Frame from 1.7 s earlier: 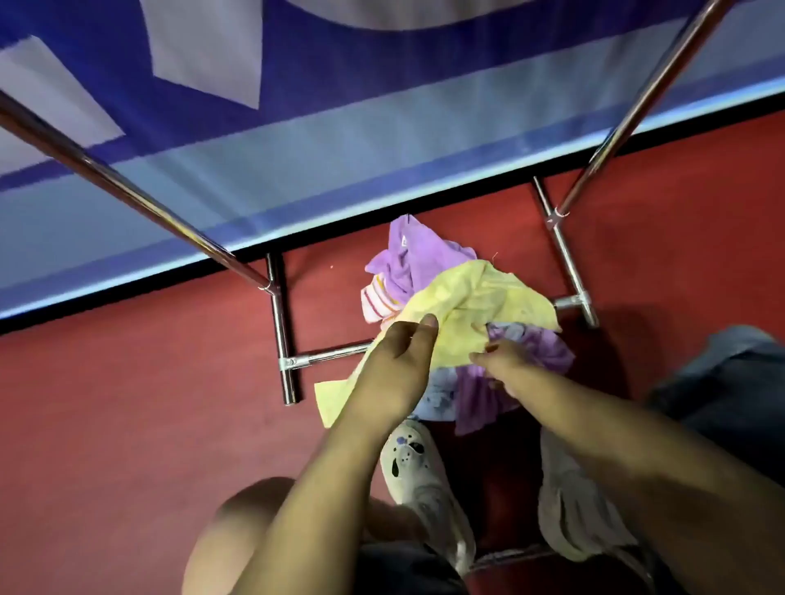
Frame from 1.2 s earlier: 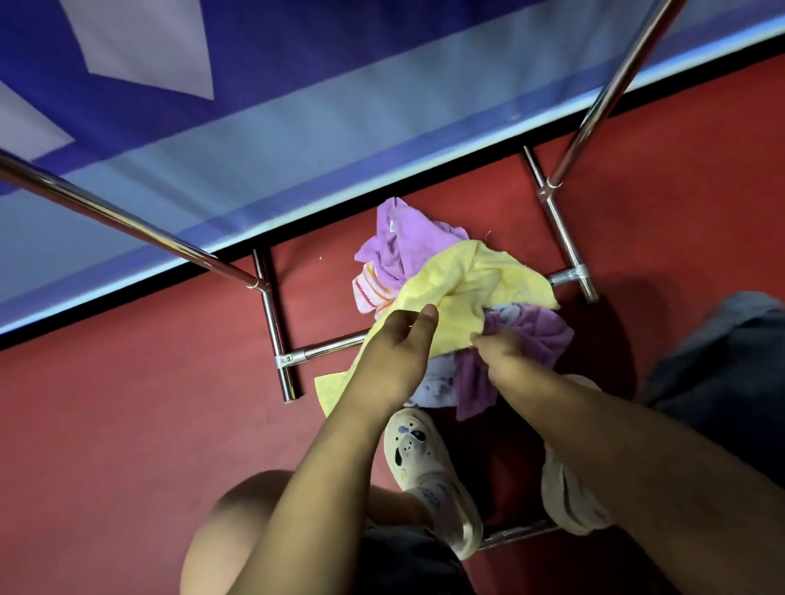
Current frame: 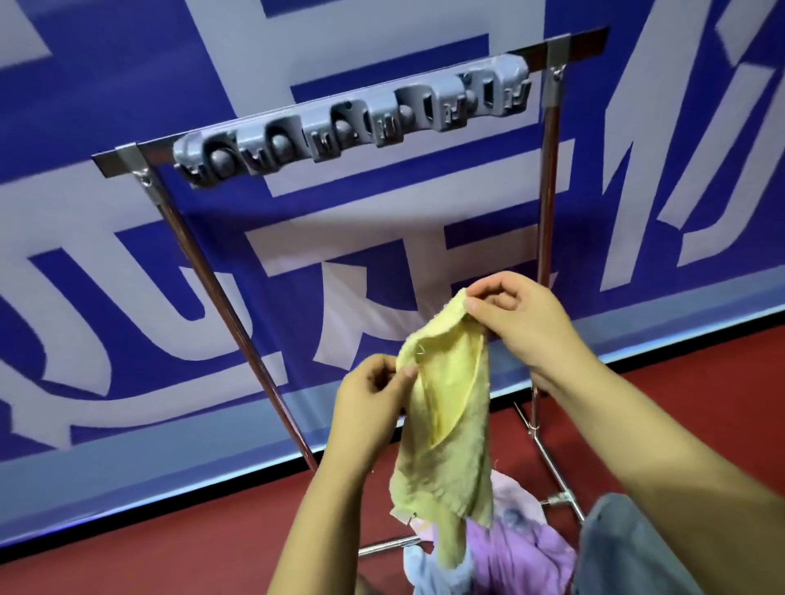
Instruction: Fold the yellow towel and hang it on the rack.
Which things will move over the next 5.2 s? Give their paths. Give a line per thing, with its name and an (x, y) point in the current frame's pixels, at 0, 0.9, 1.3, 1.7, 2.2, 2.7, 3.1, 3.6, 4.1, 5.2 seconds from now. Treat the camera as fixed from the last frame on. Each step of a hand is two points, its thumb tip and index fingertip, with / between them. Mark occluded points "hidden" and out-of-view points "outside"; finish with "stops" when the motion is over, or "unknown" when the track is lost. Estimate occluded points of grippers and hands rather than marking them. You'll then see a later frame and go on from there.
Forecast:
yellow towel: (446, 423) (448, 430) (465, 415) (449, 403) (460, 403) (464, 413) (434, 384) (389, 372) (404, 374) (467, 413)
left hand: (412, 366)/(412, 381) (358, 317)/(353, 306) (308, 335)/(309, 331) (406, 309)/(400, 281) (417, 307)/(412, 314) (416, 315)/(414, 320) (307, 262)/(315, 271) (198, 263)/(210, 269) (193, 297)/(208, 303) (428, 297)/(432, 286)
right hand: (464, 303)/(464, 296) (481, 360)/(488, 350) (489, 351)/(506, 329) (427, 318)/(432, 313) (440, 324)/(445, 323) (417, 319)/(423, 325) (452, 354)/(457, 356) (519, 287)/(510, 287) (548, 230)/(526, 243) (433, 292)/(428, 288)

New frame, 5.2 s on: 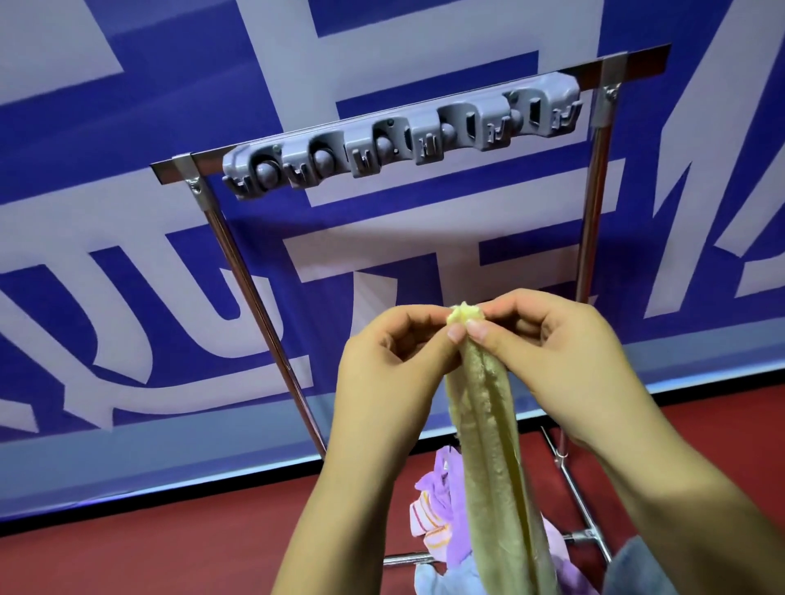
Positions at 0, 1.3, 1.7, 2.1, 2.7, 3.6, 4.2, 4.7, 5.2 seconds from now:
yellow towel: (493, 454) (496, 435) (505, 421) (474, 372) (454, 424) (465, 437) (475, 432) (459, 399) (459, 398)
left hand: (460, 327)/(464, 316) (454, 403)/(454, 345) (438, 397)/(424, 391) (353, 307)/(329, 304) (356, 325)/(345, 318) (442, 332)/(427, 315) (444, 319)/(449, 297) (439, 335)/(393, 289) (414, 278)/(405, 277)
right hand: (464, 322)/(460, 319) (521, 283)/(488, 286) (557, 275)/(525, 280) (586, 247)/(557, 244) (521, 285)/(513, 288) (451, 330)/(442, 314) (465, 309)/(448, 285) (467, 306)/(456, 287) (492, 258)/(479, 236)

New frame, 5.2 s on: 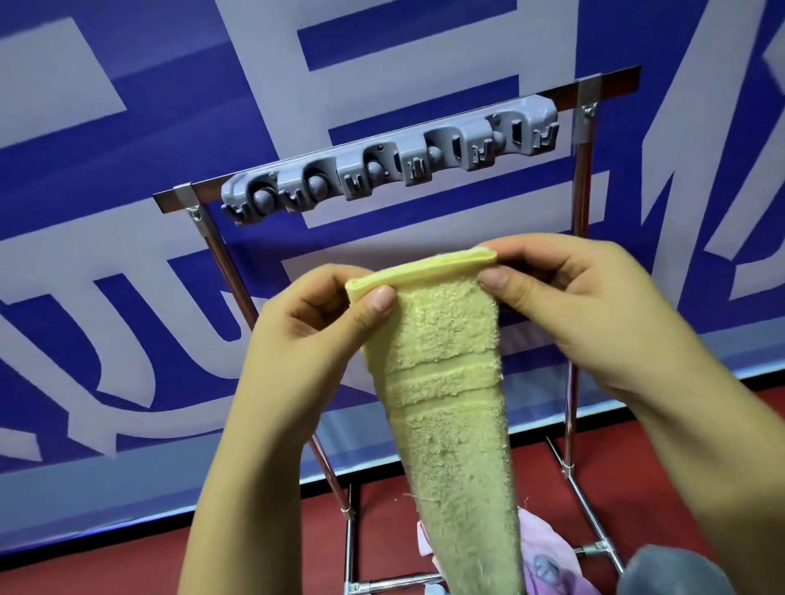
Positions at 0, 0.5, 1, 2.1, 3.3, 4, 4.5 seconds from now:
yellow towel: (448, 411) (454, 440) (456, 411) (428, 382) (431, 416) (467, 459) (459, 460)
left hand: (401, 298)/(393, 297) (453, 321)/(442, 295) (454, 298)/(437, 282) (397, 222)/(387, 214) (377, 270)/(369, 264) (419, 361)/(428, 348) (404, 343)/(404, 327)
right hand: (474, 276)/(460, 257) (432, 310)/(438, 275) (485, 413)/(481, 391) (456, 431)/(465, 422) (483, 449)/(461, 450) (484, 380)/(452, 367) (468, 373)/(447, 360)

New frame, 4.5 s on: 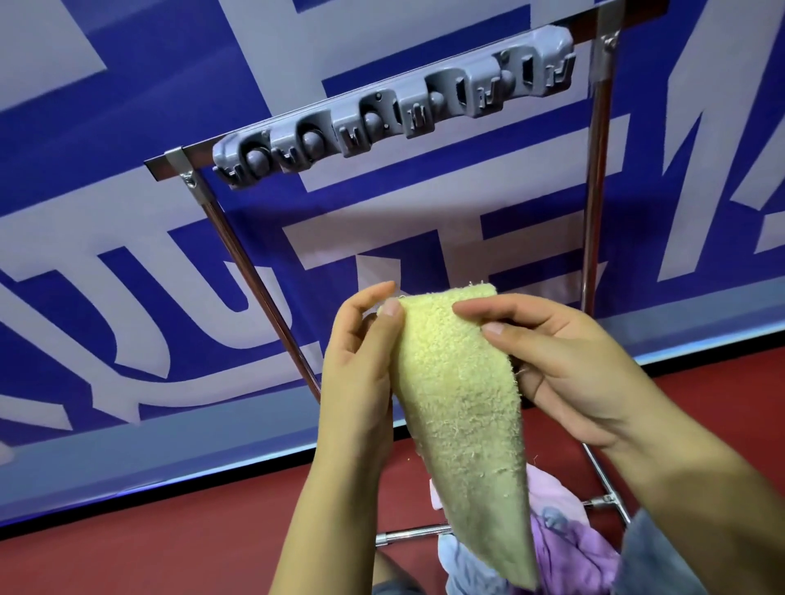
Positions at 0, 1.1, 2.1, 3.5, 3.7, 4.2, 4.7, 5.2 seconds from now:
yellow towel: (466, 417) (459, 424) (457, 409) (478, 378) (455, 374) (378, 352) (304, 275) (241, 229)
left hand: (407, 302)/(407, 286) (424, 305)/(373, 244) (414, 314)/(356, 243) (400, 277)/(365, 220) (404, 276)/(359, 223) (291, 225)/(257, 178) (154, 143)/(144, 135) (221, 193)/(136, 178)
right hand: (475, 331)/(452, 316) (467, 307)/(445, 281) (455, 310)/(434, 278) (487, 259)/(482, 191) (464, 255)/(465, 195) (328, 238)/(293, 228) (191, 120)/(179, 134) (102, 96)/(105, 98)

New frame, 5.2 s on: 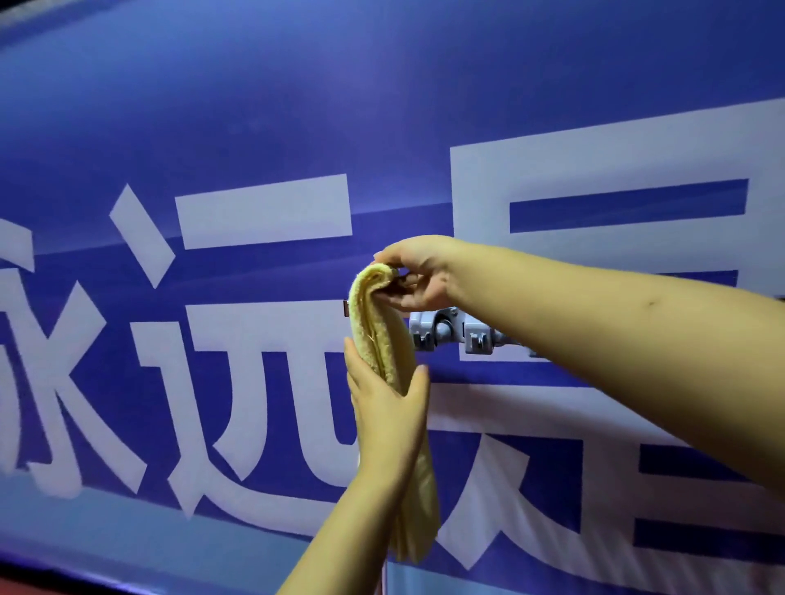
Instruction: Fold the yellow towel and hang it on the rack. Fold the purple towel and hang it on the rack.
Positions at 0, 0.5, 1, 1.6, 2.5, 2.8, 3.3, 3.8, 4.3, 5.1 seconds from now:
yellow towel: (399, 380) (389, 373) (414, 359) (430, 376) (442, 409) stops
left hand: (425, 364)/(358, 328) (361, 350)/(370, 331) (388, 320)/(401, 303) (423, 330)/(439, 320) (485, 547)/(445, 471) outside outside outside outside outside
right hand: (371, 271)/(378, 276) (425, 255)/(427, 254) (504, 376)/(502, 360) (489, 433)/(489, 414) (479, 490)/(470, 475) outside outside outside outside (699, 574)/(715, 560)

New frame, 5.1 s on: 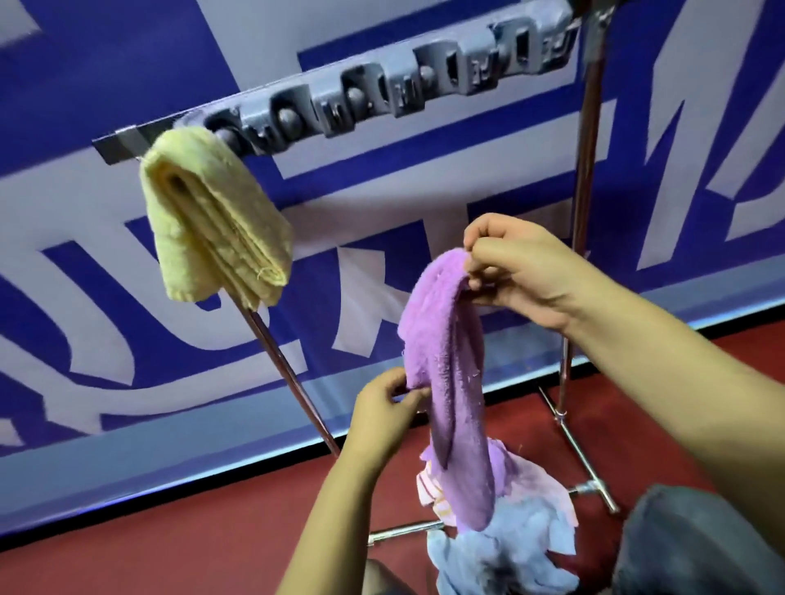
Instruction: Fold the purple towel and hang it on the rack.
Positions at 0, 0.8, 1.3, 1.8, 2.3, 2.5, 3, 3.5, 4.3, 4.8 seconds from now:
purple towel: (450, 380) (472, 447) (499, 426) (510, 439) (457, 424) (482, 414) (524, 419) (507, 430) (495, 403) (514, 387)
left hand: (425, 393)/(432, 383) (429, 298)/(442, 286) (416, 328)/(442, 288) (466, 385)/(461, 378) (421, 295)/(406, 266) (423, 275)/(412, 255) (447, 300)/(471, 357) (451, 312)/(451, 312) (473, 420)/(467, 385) (391, 424)/(389, 429)
right hand: (470, 269)/(472, 250) (419, 328)/(410, 310) (418, 299)/(427, 285) (466, 251)/(455, 232) (479, 310)/(483, 302) (459, 358)/(463, 291) (474, 279)/(482, 238) (479, 307)/(474, 307) (451, 239)/(460, 256) (586, 187)/(587, 181)

